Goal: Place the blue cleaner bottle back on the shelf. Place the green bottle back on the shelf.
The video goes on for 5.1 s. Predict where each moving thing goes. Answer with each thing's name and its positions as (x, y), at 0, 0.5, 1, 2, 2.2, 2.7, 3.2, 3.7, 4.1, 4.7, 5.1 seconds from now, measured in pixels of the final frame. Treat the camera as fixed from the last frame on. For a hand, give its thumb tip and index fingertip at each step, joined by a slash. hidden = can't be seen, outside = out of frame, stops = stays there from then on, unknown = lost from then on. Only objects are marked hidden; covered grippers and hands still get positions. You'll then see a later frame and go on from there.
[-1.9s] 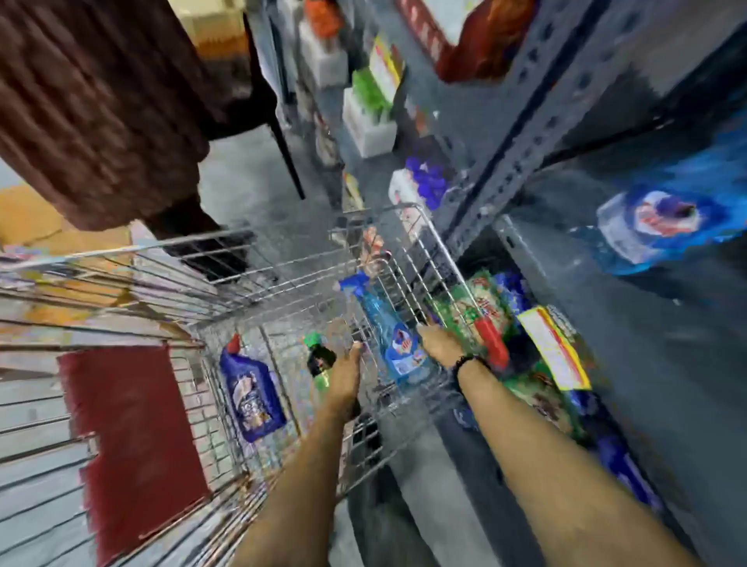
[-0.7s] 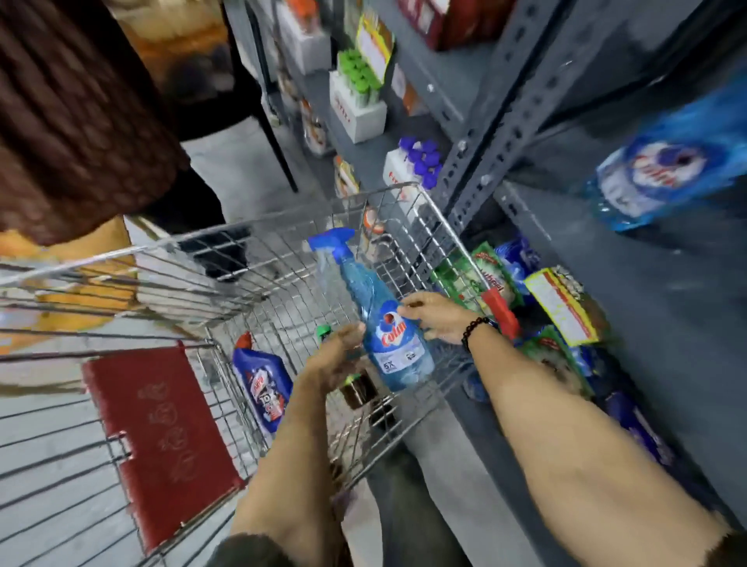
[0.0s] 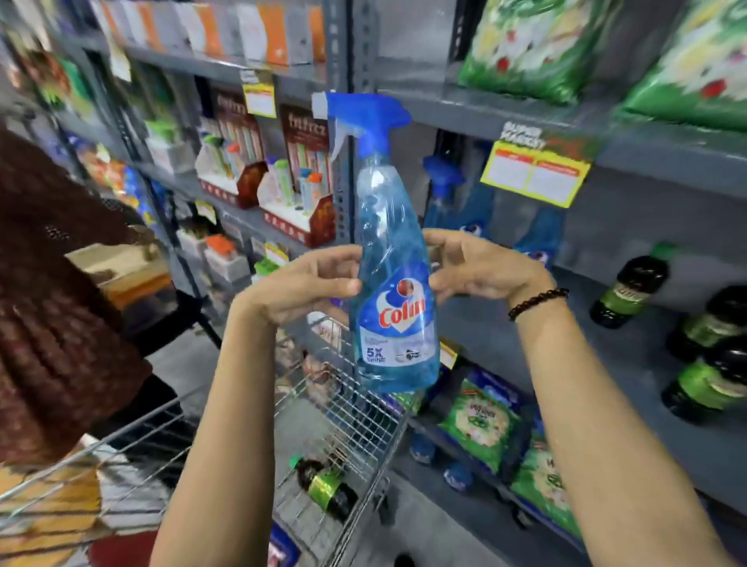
blue Colin spray bottle: (392, 269) (489, 288) (511, 275) hidden hidden hidden (514, 271) stops
dark Sunny bottle with green cap: (324, 488) (324, 488) (324, 488) (324, 488) (324, 488) (315, 497) (313, 415) (484, 301) (617, 319) (625, 331) (632, 328)
left hand: (361, 289)/(383, 259) (470, 295)/(471, 273) (492, 276)/(494, 261) (282, 475)/(295, 486) (303, 490)/(317, 488) (295, 490)/(318, 497) (287, 410)/(316, 417) (452, 275)/(478, 288) (607, 297)/(610, 308) (610, 319)/(621, 304) (512, 348)/(512, 333)
right hand: (424, 284)/(395, 252) (502, 308)/(501, 282) (523, 294)/(526, 270) (332, 425)/(337, 434) (333, 446)/(338, 458) (319, 460)/(325, 489) (313, 396)/(312, 401) (519, 273)/(490, 253) (664, 308)/(624, 281) (641, 340)/(649, 312) (574, 360)/(575, 369)

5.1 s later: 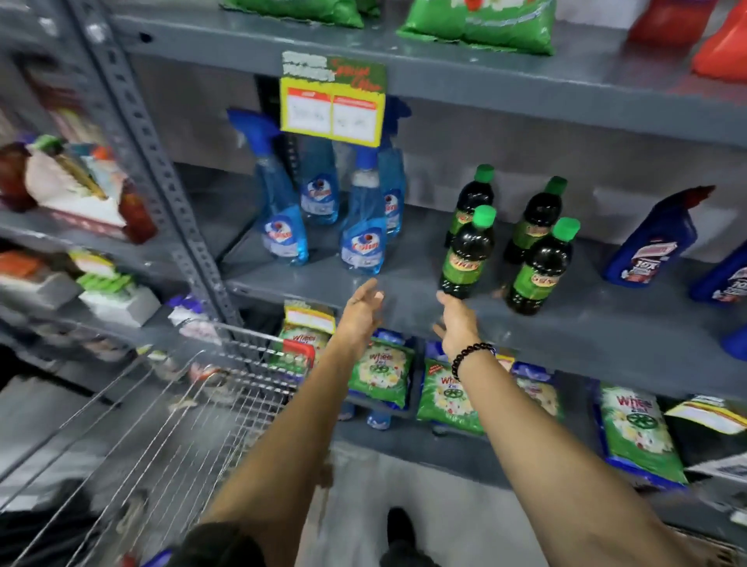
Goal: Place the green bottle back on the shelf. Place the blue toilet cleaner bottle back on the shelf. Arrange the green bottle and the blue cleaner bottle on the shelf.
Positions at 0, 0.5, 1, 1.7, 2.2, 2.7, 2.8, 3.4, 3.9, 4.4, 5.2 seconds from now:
blue Harpic toilet cleaner bottle: outside outside outside (189, 555) (148, 495) (172, 310) (211, 272) (631, 282) (717, 311) (709, 294) (691, 295)
blue Harpic toilet cleaner bottle: (736, 341) (736, 341) (736, 341) (736, 341) (736, 341) (736, 341) (736, 341) (736, 341) (736, 341) (736, 341) outside
left hand: (379, 298)/(379, 282) (123, 538)/(125, 526) outside outside/(182, 566) (129, 505)/(142, 499) (135, 308)/(147, 282) (175, 272)/(185, 227) (585, 265)/(608, 236) (685, 312)/(681, 290) (680, 299)/(671, 279) (695, 348)/(625, 316)
right hand: (434, 293)/(439, 300) (202, 434)/(207, 445) (174, 527)/(190, 532) (191, 538)/(207, 540) (157, 467)/(160, 471) (208, 273)/(205, 265) (248, 234)/(246, 215) (669, 271)/(646, 243) (736, 321)/(722, 297) (726, 307)/(712, 284) (746, 356)/outside

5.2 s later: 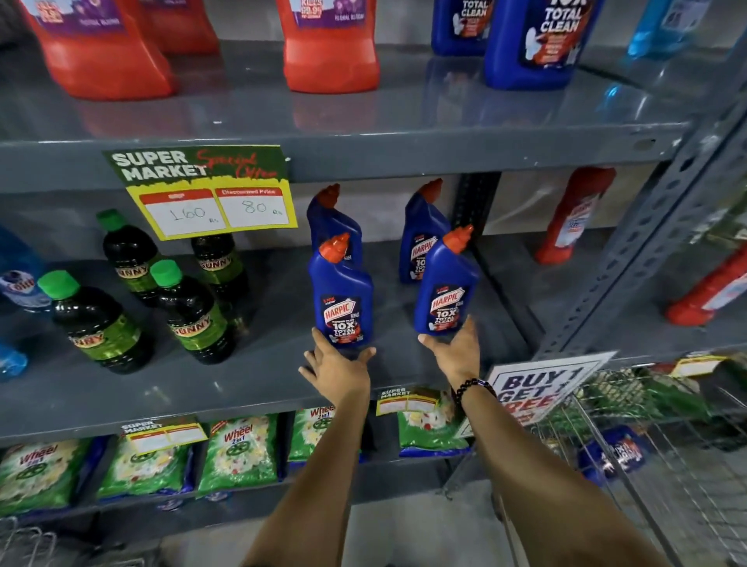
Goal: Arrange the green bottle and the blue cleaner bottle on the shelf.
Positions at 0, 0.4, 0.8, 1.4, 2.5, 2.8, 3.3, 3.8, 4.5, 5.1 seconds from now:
blue Harpic toilet cleaner bottle: (341, 298) (341, 296) (341, 295) (342, 295) (379, 301) stops
blue Harpic toilet cleaner bottle: (446, 288) (446, 285) (444, 282) (443, 281) (429, 286) (429, 286) (429, 286) (429, 286) (429, 286) hidden
left hand: (373, 345)/(312, 331) (372, 330)/(313, 327) (374, 332)/(317, 331) (374, 334)/(317, 333) (120, 396)/(88, 384) (133, 373)/(94, 347) (133, 363)/(108, 350) (133, 361)/(107, 348) (73, 400)/(37, 374) outside
right hand: (418, 336)/(459, 317) (408, 324)/(459, 309) (408, 322)/(459, 308) (409, 324)/(461, 306) (197, 375)/(250, 342) (185, 365)/(221, 339) (188, 358)/(224, 336) (190, 359)/(226, 333) (184, 384)/(244, 353) outside/(48, 356)

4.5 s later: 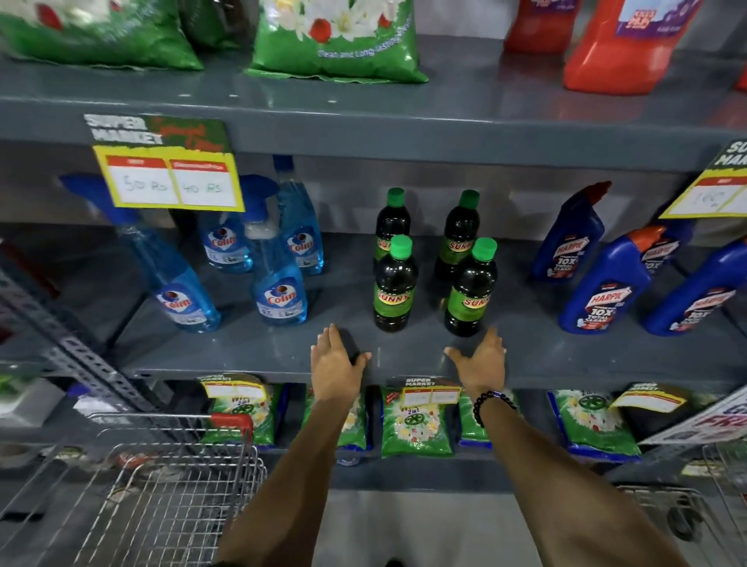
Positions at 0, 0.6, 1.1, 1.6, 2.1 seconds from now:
left hand: (365, 350)/(329, 324) (228, 345)/(166, 337) (224, 320)/(162, 314) (223, 323)/(170, 315) (227, 323)/(172, 312)
right hand: (445, 350)/(491, 329) (294, 345)/(326, 309) (287, 326)/(300, 310) stops

